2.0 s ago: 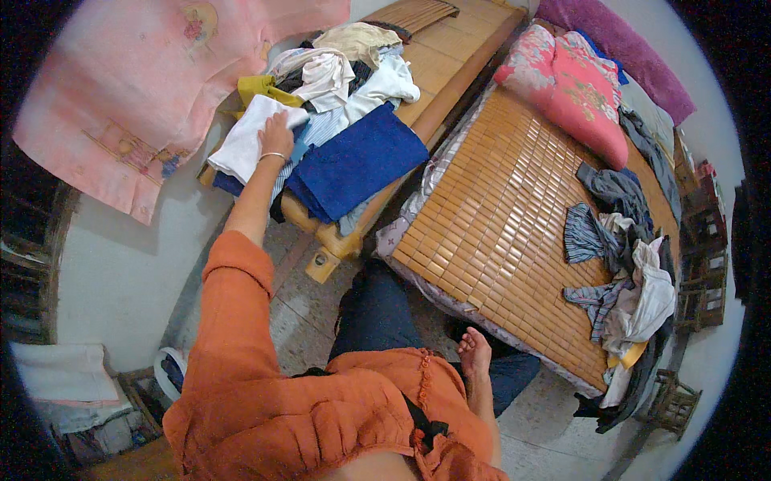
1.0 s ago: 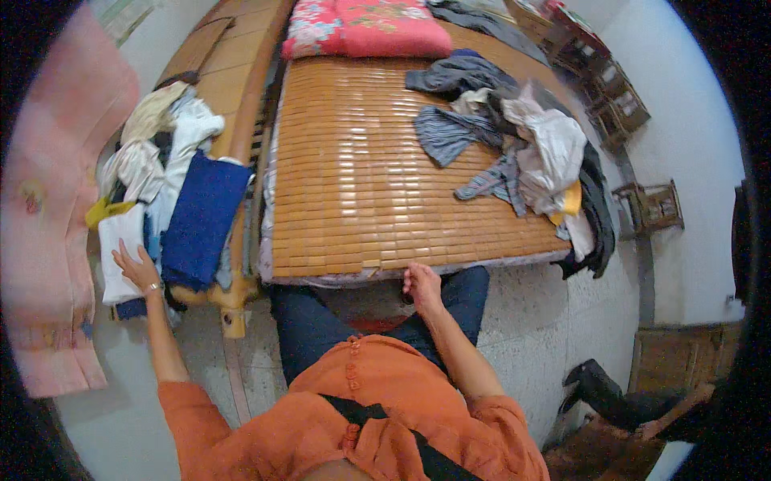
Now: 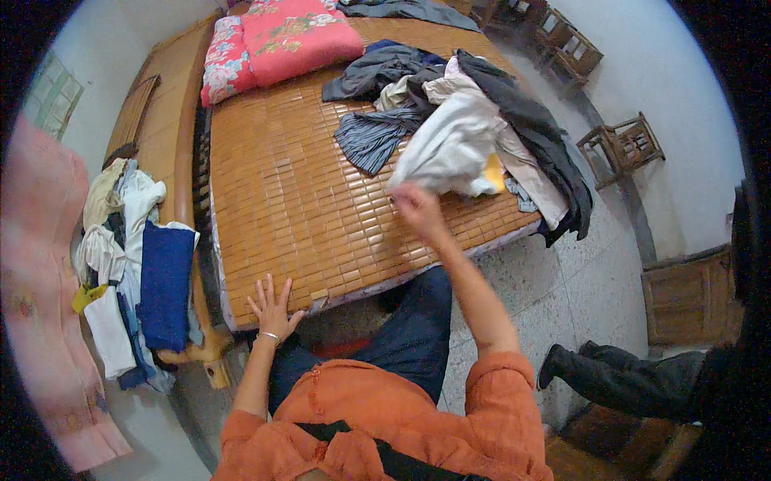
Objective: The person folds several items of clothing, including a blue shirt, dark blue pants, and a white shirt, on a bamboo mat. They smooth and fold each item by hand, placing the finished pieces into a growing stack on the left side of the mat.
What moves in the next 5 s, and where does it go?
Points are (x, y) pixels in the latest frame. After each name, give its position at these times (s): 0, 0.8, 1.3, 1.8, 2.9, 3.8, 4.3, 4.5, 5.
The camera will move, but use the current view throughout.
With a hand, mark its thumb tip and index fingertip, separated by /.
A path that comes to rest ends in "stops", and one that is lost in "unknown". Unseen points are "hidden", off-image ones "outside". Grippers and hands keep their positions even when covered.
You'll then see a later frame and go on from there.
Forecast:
white striped shirt with yellow collar: (451, 147) (314, 255) (324, 259) (331, 280) (310, 265) (309, 262) (300, 276) (306, 271) (311, 278)
left hand: (301, 315)/(288, 281) (297, 283)/(296, 275) (238, 288)/(233, 279) (217, 268)/(225, 261) (256, 304)/(246, 289) (317, 304)/(323, 274) (358, 294)/(351, 273) (325, 279)/(328, 281) (263, 250)/(282, 250)
right hand: (398, 203)/(394, 193) (379, 220)/(374, 203) (477, 245)/(472, 239) (483, 244)/(469, 241) (406, 260)/(399, 253) (394, 265)/(398, 258) (354, 279)/(348, 275) (381, 261)/(389, 247) (388, 253)/(395, 249)

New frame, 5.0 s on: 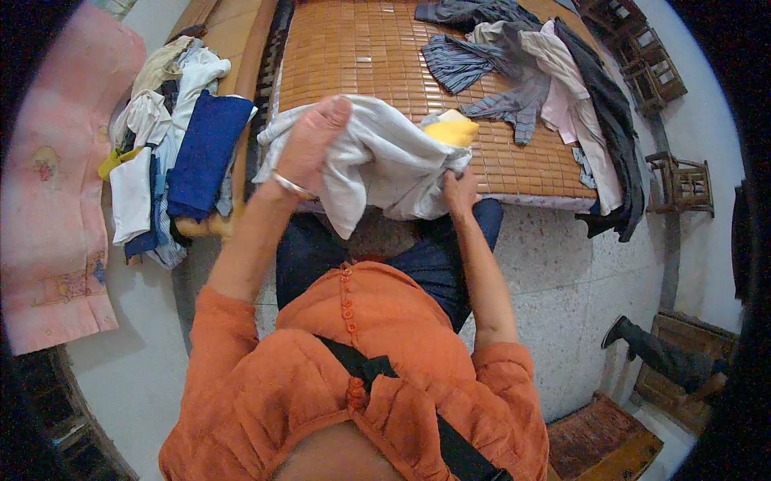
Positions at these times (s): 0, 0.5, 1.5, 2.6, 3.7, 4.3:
white striped shirt with yellow collar: (379, 154) (415, 100) (411, 173) (422, 176) (393, 176) outside
left hand: (346, 100)/(364, 109) outside (295, 199)/(300, 183) (303, 165)/(310, 149) (250, 167)/(259, 158) (119, 35)/(131, 14)
right hand: (447, 172)/(455, 172) (625, 121)/(621, 117) (445, 165)/(466, 142) (441, 229)/(440, 223) (512, 238)/(513, 231) (664, 89)/(666, 76)

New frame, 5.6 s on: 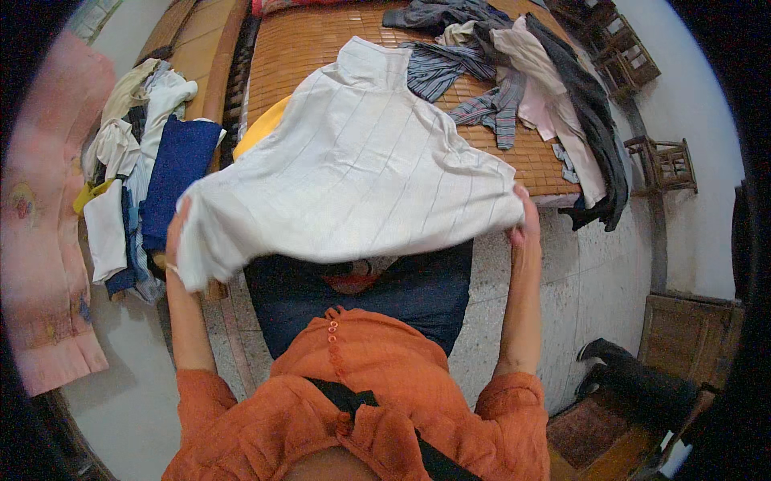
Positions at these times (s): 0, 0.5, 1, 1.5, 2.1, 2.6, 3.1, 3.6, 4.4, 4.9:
white striped shirt with yellow collar: (355, 174) (357, 128) (347, 119) (349, 141) (371, 139) (375, 140) (375, 153) (407, 172) (396, 182) (377, 189)
left hand: (193, 209)/(212, 194) (241, 175)/(250, 167) (245, 196)/(257, 186) (165, 173)/(179, 157) (396, 251)/(417, 220) (411, 261)/(419, 249) (418, 269)/(425, 248) (404, 256)/(407, 250) (398, 310)/(406, 304) (409, 364)/(416, 359)
right hand: (517, 185)/(505, 181) (457, 186)/(458, 184) (385, 135)/(389, 119) (444, 222)/(449, 217) (402, 248)/(404, 231) (422, 270)/(424, 260) (433, 261)/(440, 255) (416, 272)/(422, 267) (417, 276)/(407, 261) (487, 187)/(501, 181)

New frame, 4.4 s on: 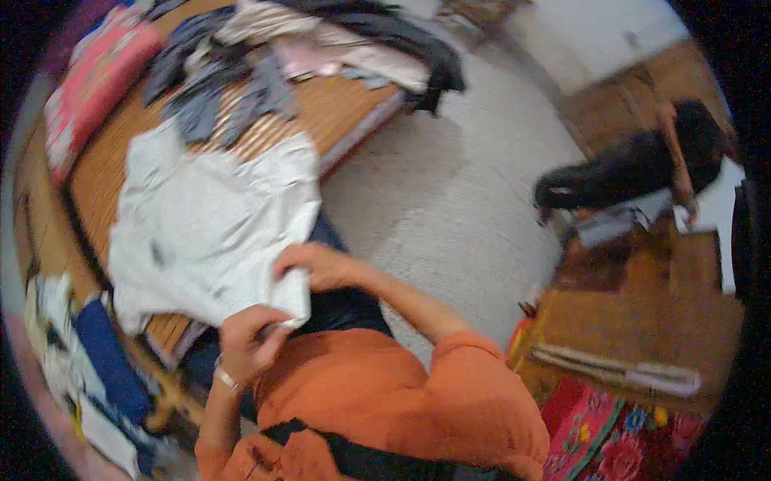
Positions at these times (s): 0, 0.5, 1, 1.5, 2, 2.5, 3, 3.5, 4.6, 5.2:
white striped shirt with yellow collar: (211, 228) (215, 240) (202, 237) (165, 270) (159, 265) (156, 265) (160, 280) (212, 268) (237, 241) (265, 274)
left hand: (284, 327)/(284, 318) (335, 360)/(337, 352) (308, 344)/(310, 337) (266, 307)/(258, 299) (266, 307)/(261, 298) (261, 301)/(251, 283) (280, 313)/(277, 289) (234, 321)/(231, 312) (264, 213)/(274, 205) (226, 258)/(227, 243)
right hand: (300, 280)/(281, 275) (313, 156)/(321, 140) (292, 180)/(296, 169) (266, 289)/(259, 271) (272, 287)/(265, 277) (271, 306)/(259, 286) (334, 281)/(342, 275) (405, 230)/(420, 217) (395, 242)/(407, 232) (412, 302)/(415, 292)

